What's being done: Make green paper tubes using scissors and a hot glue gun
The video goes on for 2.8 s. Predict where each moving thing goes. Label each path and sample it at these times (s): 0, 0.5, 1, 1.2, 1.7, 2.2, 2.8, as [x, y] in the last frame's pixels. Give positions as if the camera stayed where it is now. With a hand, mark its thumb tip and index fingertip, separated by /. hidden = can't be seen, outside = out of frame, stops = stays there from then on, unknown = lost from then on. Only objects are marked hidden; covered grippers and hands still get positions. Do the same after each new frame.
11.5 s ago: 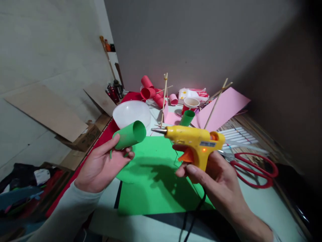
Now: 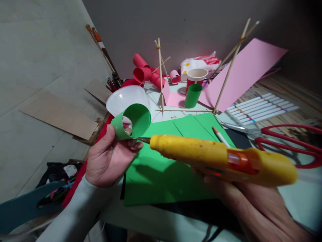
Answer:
yellow hot glue gun: hidden [211, 155] [205, 157] [203, 153] [202, 153] [202, 150] [202, 148]
left hand: [114, 122]/[123, 119] [114, 122]/[121, 124] [116, 122]/[123, 122] [119, 122]/[122, 123] [119, 123]/[122, 122] [116, 120]/[123, 123] [118, 123]/[117, 130]

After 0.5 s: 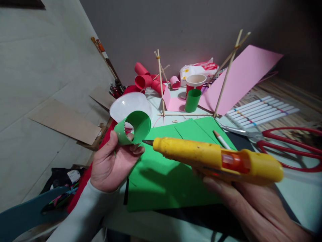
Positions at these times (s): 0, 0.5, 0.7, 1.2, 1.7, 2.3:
yellow hot glue gun: [211, 159] [205, 160] [203, 157] [201, 156] [202, 154] [202, 152]
left hand: [117, 128]/[124, 130] [119, 128]/[125, 127] [122, 128]/[125, 129] [123, 129]/[125, 128] [119, 126]/[125, 128] [121, 129]/[120, 136]
right hand: [209, 187]/[191, 162] [197, 207]/[180, 183] [204, 181]/[181, 161] [205, 190]/[184, 171] [206, 180]/[181, 169] [204, 180]/[182, 166]

